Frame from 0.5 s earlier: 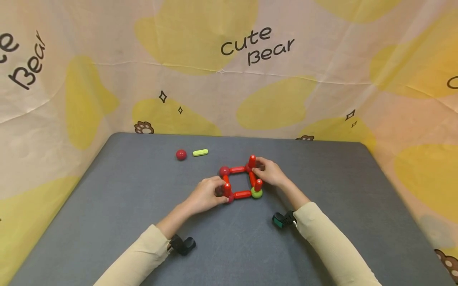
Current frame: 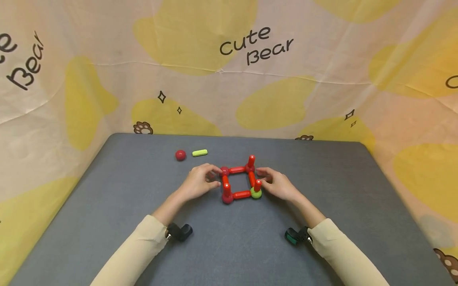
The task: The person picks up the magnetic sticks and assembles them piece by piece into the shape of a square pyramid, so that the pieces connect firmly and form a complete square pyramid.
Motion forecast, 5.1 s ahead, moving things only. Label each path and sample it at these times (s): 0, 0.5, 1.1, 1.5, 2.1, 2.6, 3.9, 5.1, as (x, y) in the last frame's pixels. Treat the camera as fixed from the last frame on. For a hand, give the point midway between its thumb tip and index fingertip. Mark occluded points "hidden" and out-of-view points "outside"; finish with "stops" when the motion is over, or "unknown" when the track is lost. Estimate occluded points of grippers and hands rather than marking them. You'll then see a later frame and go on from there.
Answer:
left hand: (218, 179) (223, 170) (223, 173) (220, 181) (220, 188) (219, 188) (211, 149) (206, 157)
right hand: (256, 176) (254, 186) (252, 184) (253, 182) (252, 179) stops

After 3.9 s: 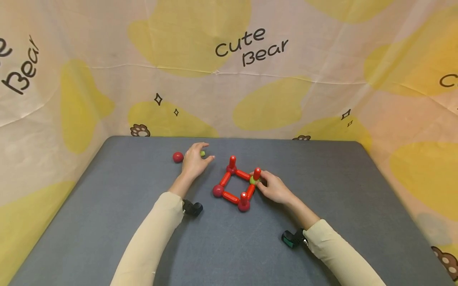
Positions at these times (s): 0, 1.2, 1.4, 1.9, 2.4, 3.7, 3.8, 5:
lime green magnetic stick: (200, 154) (204, 159) (204, 159) (207, 159) (212, 163) (218, 182) (218, 182) (224, 190)
left hand: (208, 150) (203, 158) (203, 159) (206, 157) (212, 164) (218, 183) (218, 184) (223, 198)

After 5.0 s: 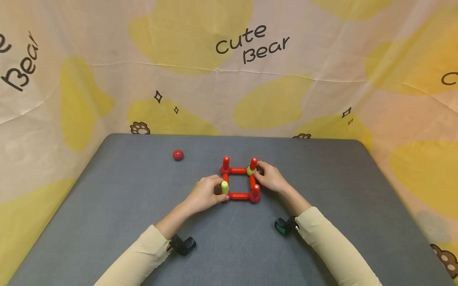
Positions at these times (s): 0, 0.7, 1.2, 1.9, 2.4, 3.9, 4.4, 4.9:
lime green magnetic stick: (225, 188) (225, 187) (226, 187) (232, 184) stops
left hand: (224, 196) (223, 190) (225, 190) (231, 186) (234, 184) (228, 161) (233, 168) (234, 171)
right hand: (249, 170) (256, 178) (252, 191) (247, 186) (246, 184) (249, 163) (245, 169) (243, 172)

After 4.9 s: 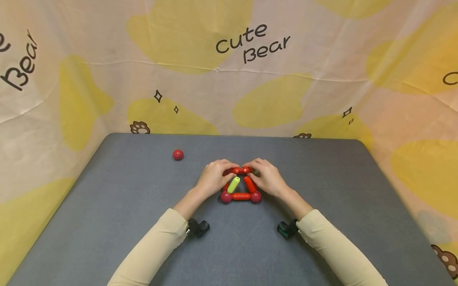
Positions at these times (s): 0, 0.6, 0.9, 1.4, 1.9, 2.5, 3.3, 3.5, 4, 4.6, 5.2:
red magnetic ball: (178, 155) (178, 155) (178, 155) (178, 155) (178, 155) (178, 155) (177, 154) (178, 155) (183, 156) (206, 157) (229, 164)
left hand: (234, 171) (234, 172) (234, 172) (235, 172) (234, 171) (207, 154) (179, 150) (178, 152) (183, 154) (205, 157) (230, 165)

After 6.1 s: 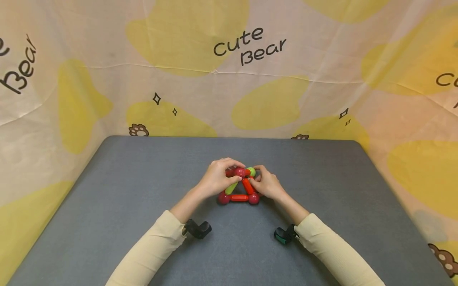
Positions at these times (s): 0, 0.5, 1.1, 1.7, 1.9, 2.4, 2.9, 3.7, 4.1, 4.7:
left hand: (240, 173) (240, 174) (240, 176) (234, 173) (235, 174) (235, 178) (235, 177) (219, 192) (221, 192) (221, 185)
right hand: (249, 175) (249, 175) (249, 175) (249, 175) (249, 176) (249, 176) (249, 176) (251, 188) (251, 191) (250, 184)

